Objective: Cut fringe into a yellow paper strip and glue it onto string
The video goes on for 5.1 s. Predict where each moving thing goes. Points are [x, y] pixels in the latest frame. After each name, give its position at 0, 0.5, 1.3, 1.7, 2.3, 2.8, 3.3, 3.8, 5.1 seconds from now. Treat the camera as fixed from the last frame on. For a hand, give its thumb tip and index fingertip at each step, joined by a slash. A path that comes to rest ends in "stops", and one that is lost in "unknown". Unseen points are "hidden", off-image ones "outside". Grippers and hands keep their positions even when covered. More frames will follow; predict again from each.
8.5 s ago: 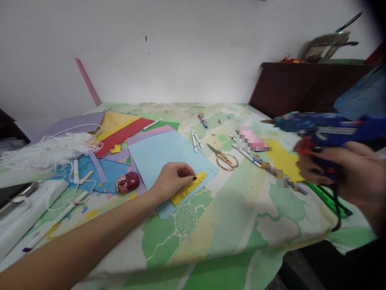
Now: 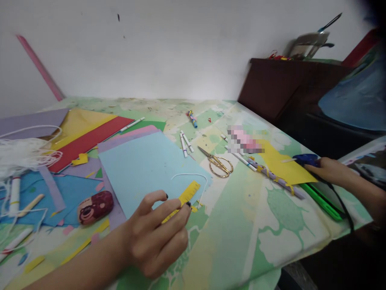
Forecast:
blue hot glue gun: [309, 161] [300, 162] stops
yellow fringed paper strip: [183, 200] [183, 198] [186, 193] [184, 194] [183, 196] [179, 203] [179, 201] [181, 200] [178, 207]
short white string: [204, 177] [204, 177] [199, 176] [204, 179] [200, 178] [187, 184] stops
left hand: [185, 224]/[176, 237] [186, 213]/[175, 229] [185, 204]/[177, 220] [181, 192]/[174, 205] [182, 196]/[182, 192] [183, 195]/[186, 193] [186, 197]/[193, 194] [187, 198]/[193, 197] [189, 190]/[187, 187]

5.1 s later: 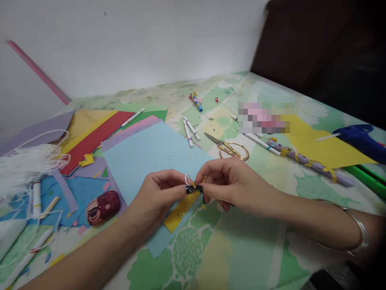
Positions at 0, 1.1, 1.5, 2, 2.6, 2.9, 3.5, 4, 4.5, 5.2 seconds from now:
yellow fringed paper strip: [183, 209] [183, 209] [183, 209] [183, 209] [189, 201] [190, 200] [200, 188] [203, 186] [203, 188] [198, 192]
short white string: [191, 180] [190, 179] [196, 188] [200, 167] [191, 158] [191, 157] [193, 156] [193, 157] stops
left hand: [194, 187]/[192, 184] [194, 185]/[192, 184] [191, 195]/[200, 196] [194, 188]/[197, 188] [201, 180]/[201, 182] [201, 177]/[201, 179] [202, 179]/[201, 181] [203, 179]/[201, 183] [205, 179]/[202, 182] [200, 178]/[196, 177]
right hand: [202, 191]/[195, 189] [202, 191]/[202, 192] [208, 188]/[201, 177] [207, 159]/[205, 161] [199, 152]/[196, 152] [200, 153]/[196, 154] [201, 154]/[196, 155] [201, 155]/[196, 156] [205, 168]/[204, 166] [206, 172]/[207, 166]

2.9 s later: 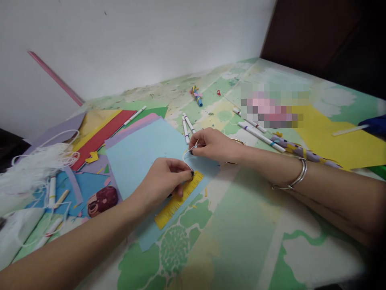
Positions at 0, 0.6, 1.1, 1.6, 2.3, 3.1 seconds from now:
yellow fringed paper strip: [179, 199] [190, 187] [194, 185] [193, 187] [189, 190] [189, 187]
left hand: [194, 175]/[194, 177] [194, 177]/[194, 179] [195, 177]/[194, 181] [197, 177]/[195, 181] [193, 176]/[189, 175] [186, 188]/[191, 186]
right hand: [194, 151]/[191, 151] [195, 152]/[191, 152] [195, 153]/[191, 153] [198, 166]/[198, 164] [200, 170]/[200, 164] [201, 169]/[202, 162]

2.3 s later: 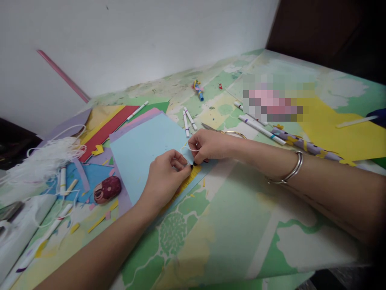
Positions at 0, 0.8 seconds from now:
left hand: [192, 168]/[188, 166] [184, 178]/[189, 176]

